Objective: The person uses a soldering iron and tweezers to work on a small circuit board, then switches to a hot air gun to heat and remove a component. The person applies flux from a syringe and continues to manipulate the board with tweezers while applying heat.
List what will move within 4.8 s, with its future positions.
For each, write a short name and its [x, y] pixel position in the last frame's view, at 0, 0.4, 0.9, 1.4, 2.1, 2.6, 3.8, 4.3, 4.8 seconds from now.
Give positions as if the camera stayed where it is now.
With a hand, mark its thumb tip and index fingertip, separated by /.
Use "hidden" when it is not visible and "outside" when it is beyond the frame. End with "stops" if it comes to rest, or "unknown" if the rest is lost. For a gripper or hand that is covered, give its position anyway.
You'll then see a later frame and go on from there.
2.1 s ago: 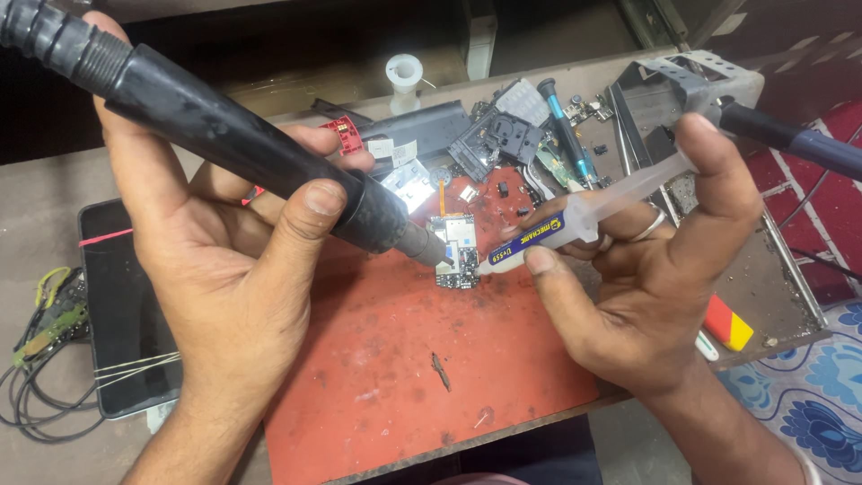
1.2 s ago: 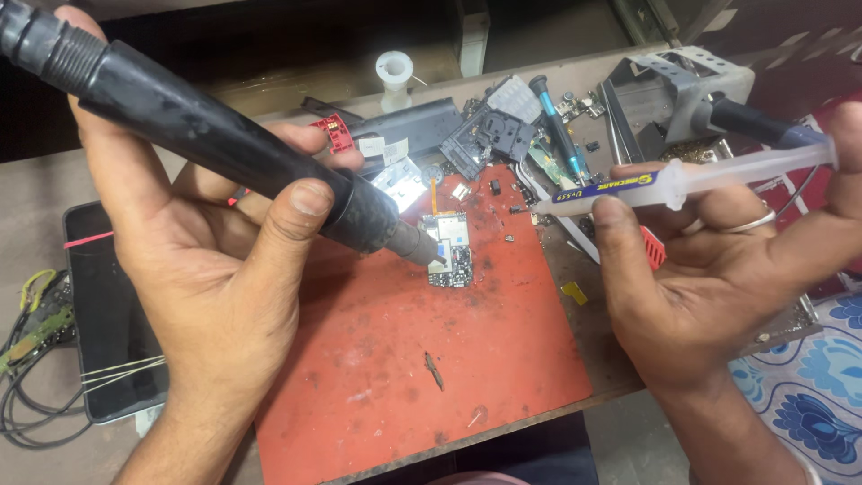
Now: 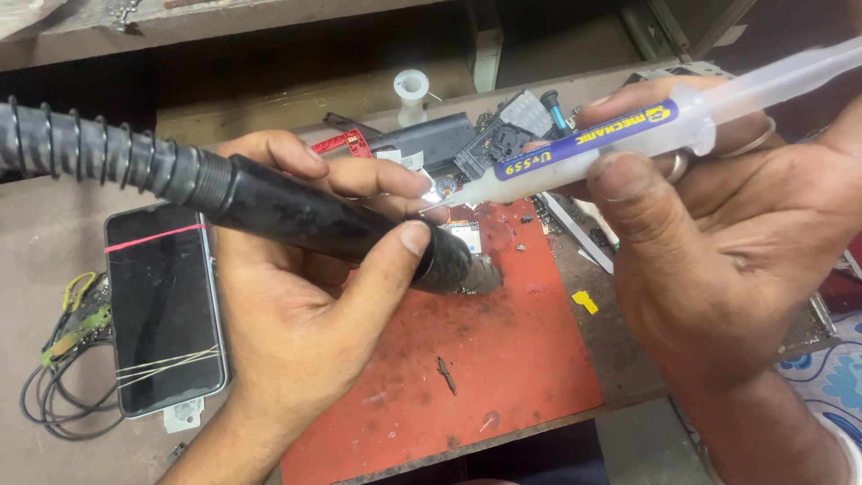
black hot air gun: [337, 226] [332, 226] [297, 209] [260, 206] [289, 197] [288, 198] [284, 199] [283, 200] [266, 190]
flux syringe with blue label: [660, 124] [652, 140] [690, 161] [613, 212] [595, 233] [588, 237] [589, 238] [590, 238] [696, 99]
left hand: [402, 239]/[317, 175] [404, 228]/[320, 172] [375, 209]/[282, 169] [324, 220]/[215, 140] [356, 212]/[233, 119] [353, 208]/[236, 120] [347, 213]/[234, 130] [346, 214]/[233, 131] [331, 208]/[222, 132]
right hand: [610, 150]/[724, 50] [609, 176]/[716, 91] [653, 189]/[765, 129] [592, 249]/[746, 174] [568, 262]/[701, 197] [568, 266]/[697, 198] [568, 269]/[705, 199] [571, 259]/[712, 194] [683, 131]/[714, 80]

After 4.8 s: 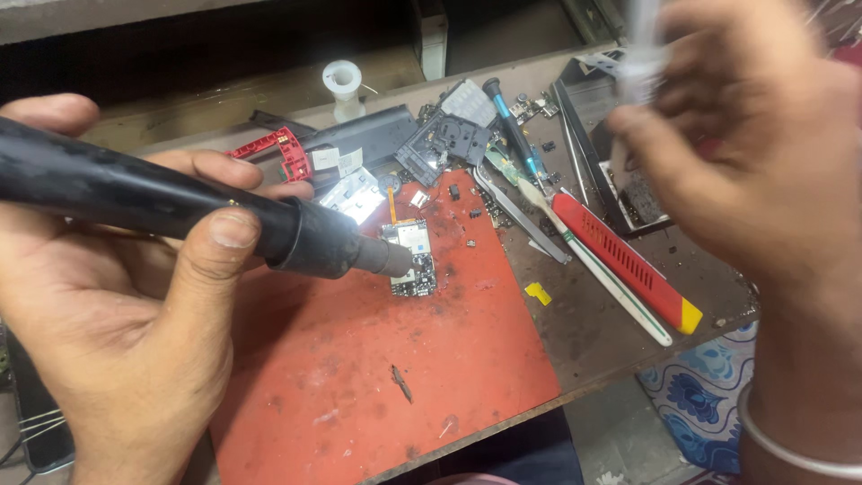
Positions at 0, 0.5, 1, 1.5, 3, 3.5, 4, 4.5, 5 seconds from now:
black hot air gun: [162, 202] [156, 203] [150, 200] [156, 198] [167, 185] [197, 189] [179, 185] [178, 186] [196, 194]
flux syringe with blue label: [636, 74] [534, 120] stops
curved metal tweezers: [519, 217] [519, 217] [519, 217] [519, 217] [539, 173] [528, 181] [535, 190] stops
left hand: [244, 218]/[100, 136] [252, 209]/[98, 122] [232, 211]/[87, 128] [233, 205]/[87, 121] [252, 198]/[56, 82] [286, 204]/[56, 61] [266, 199]/[46, 68] [271, 210]/[61, 93] [291, 203]/[80, 83]
right hand: [629, 108]/[657, 53] [559, 141]/[571, 127] [581, 188]/[588, 180] [690, 164]/[701, 164] [532, 179]/[541, 154] [539, 178]/[538, 162] [543, 186]/[538, 173] [540, 191]/[536, 183] [541, 192]/[537, 181]

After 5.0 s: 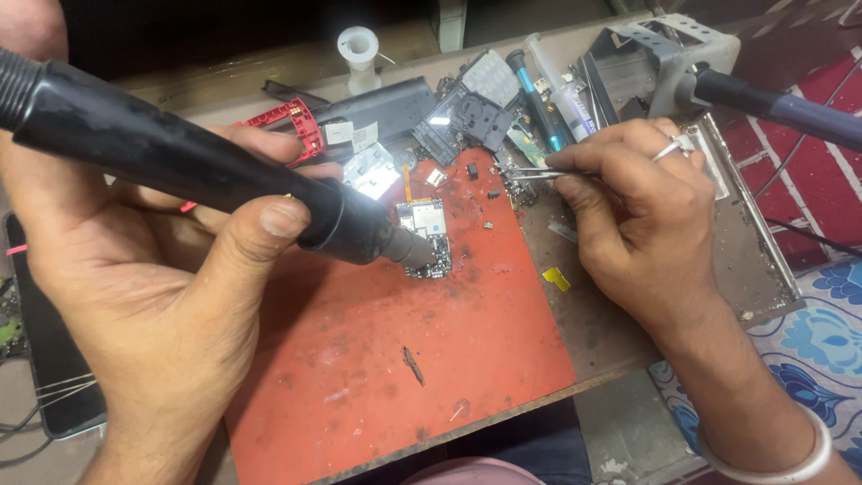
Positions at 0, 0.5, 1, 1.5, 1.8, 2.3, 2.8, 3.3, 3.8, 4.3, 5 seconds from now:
black hot air gun: [202, 164] [208, 157] [203, 150] [218, 158] [209, 154] [193, 156] [191, 162] [212, 166] [213, 165] [211, 168] [177, 172]
curved metal tweezers: [555, 174] [557, 170] [563, 166] [558, 163] [556, 170] [564, 176] [561, 179] [562, 179] [561, 181] [545, 197] [549, 195]
left hand: [301, 177]/[80, 39] [289, 189]/[56, 46] [276, 179]/[79, 55] [281, 171]/[140, 90] [282, 185]/[91, 65] [294, 185]/[88, 56] [284, 192]/[38, 42] [302, 200]/[48, 25] [293, 194]/[59, 21] [289, 194]/[50, 14] [264, 193]/[150, 93]
right hand: [566, 176]/[562, 164] [571, 170]/[570, 158] [581, 174]/[577, 159] [585, 170]/[575, 158] [572, 172]/[571, 161] [581, 180]/[578, 162] [578, 184]/[575, 163] [577, 183]/[573, 162] [573, 183]/[567, 165] [560, 202]/[556, 181] [562, 196]/[560, 181]

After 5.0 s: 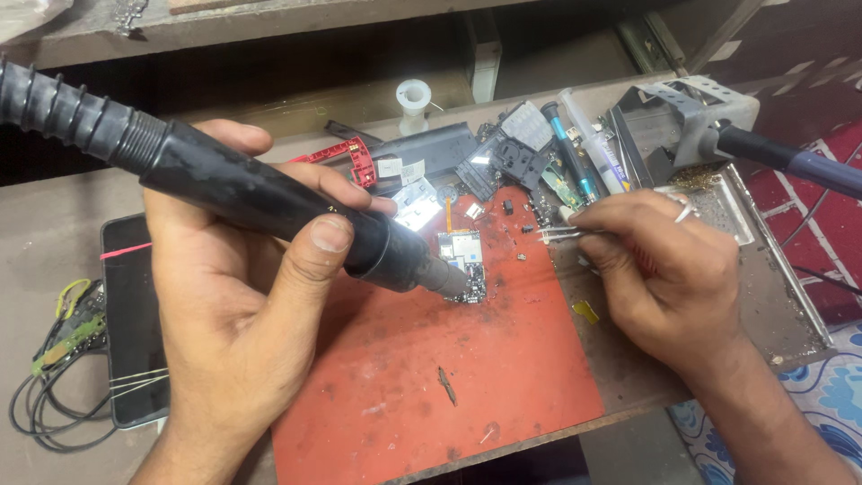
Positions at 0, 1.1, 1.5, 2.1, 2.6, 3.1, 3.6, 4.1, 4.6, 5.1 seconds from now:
black hot air gun: [276, 205] [268, 201] [269, 199] [274, 200] [274, 203] [289, 210] [308, 217] [319, 220] [322, 226] [322, 228]
curved metal tweezers: [574, 232] [528, 279] [527, 281] [534, 290] [544, 320] [569, 319] [538, 286] [547, 291] [537, 304] [535, 294]
small circuit board: [463, 265] [463, 265] [463, 265] [472, 278] [477, 318] [485, 310] stops
left hand: [342, 223]/[261, 142] [330, 214]/[241, 144] [332, 208]/[237, 140] [334, 217]/[243, 129] [333, 219]/[243, 139] [345, 230]/[264, 141] [378, 243]/[298, 157] [382, 248]/[304, 161] [381, 252]/[308, 170] [381, 247]/[306, 170]
right hand: [585, 233]/[584, 220] [538, 288]/[537, 274] [536, 288]/[535, 274] [549, 294]/[541, 286] [561, 331]/[548, 323] [586, 332]/[575, 309] [559, 286]/[548, 265] [563, 291]/[563, 274] [560, 304]/[550, 288] [553, 300]/[549, 276]

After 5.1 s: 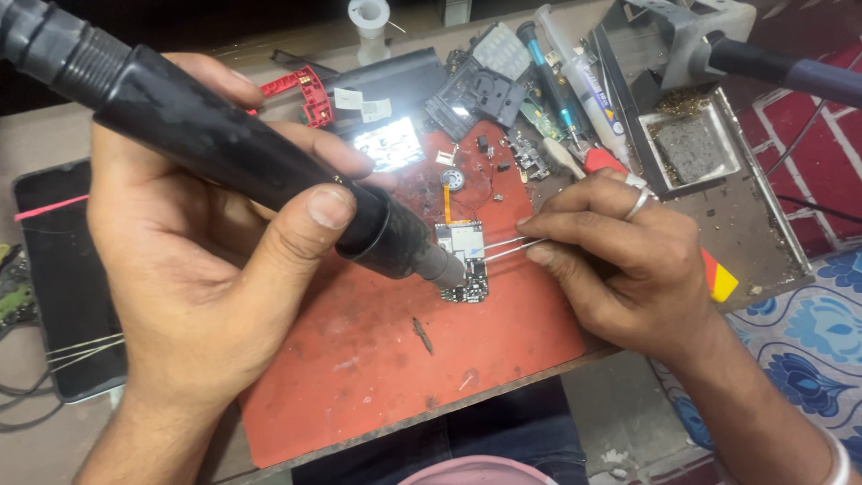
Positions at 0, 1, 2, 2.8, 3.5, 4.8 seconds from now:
curved metal tweezers: [517, 244] [487, 258] [528, 232] [520, 249] [547, 202] [549, 158]
left hand: [338, 188]/[237, 90] [334, 182]/[235, 105] [336, 184]/[235, 99] [371, 209]/[260, 101] [356, 211]/[245, 92] [362, 207]/[260, 98]
right hand: [536, 250]/[532, 224] [522, 249]/[512, 235] [544, 232]/[542, 214] [543, 248]/[540, 232] [563, 215]/[564, 187] [574, 164]/[564, 150]

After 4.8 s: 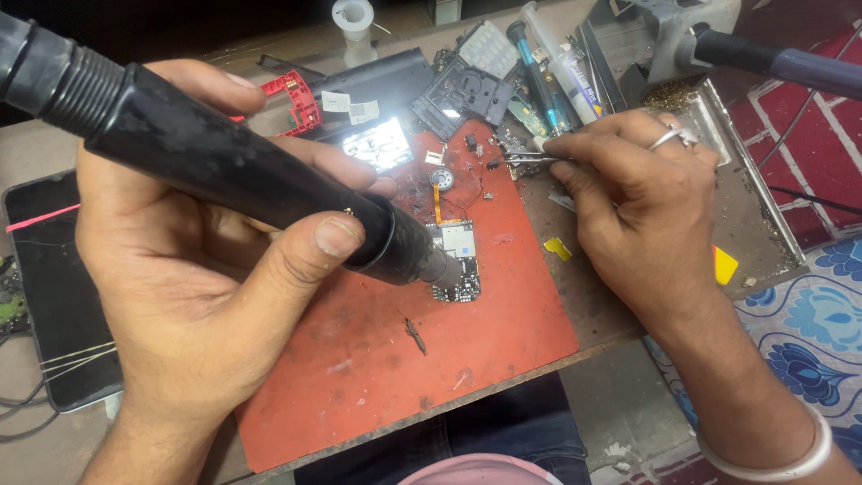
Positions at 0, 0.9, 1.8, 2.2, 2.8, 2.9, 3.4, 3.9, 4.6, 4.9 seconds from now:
black hot air gun: [256, 175] [259, 173] [257, 189] [266, 198] [268, 201] [272, 203] [269, 201] [264, 204] [264, 205] [265, 195]
curved metal tweezers: [541, 158] [544, 197] [531, 232] stops
tiny dark component: [493, 164] [498, 201] [489, 238] stops
left hand: [349, 219]/[241, 112] [356, 216]/[249, 108] [359, 236]/[241, 98] [365, 253]/[249, 96] [371, 252]/[241, 90] [376, 253]/[246, 81] [373, 254]/[244, 79] [368, 257]/[235, 80] [373, 255]/[239, 71] [373, 250]/[233, 83]
right hand: [567, 164]/[557, 150] [574, 205]/[566, 190] [554, 234]/[555, 218] stops

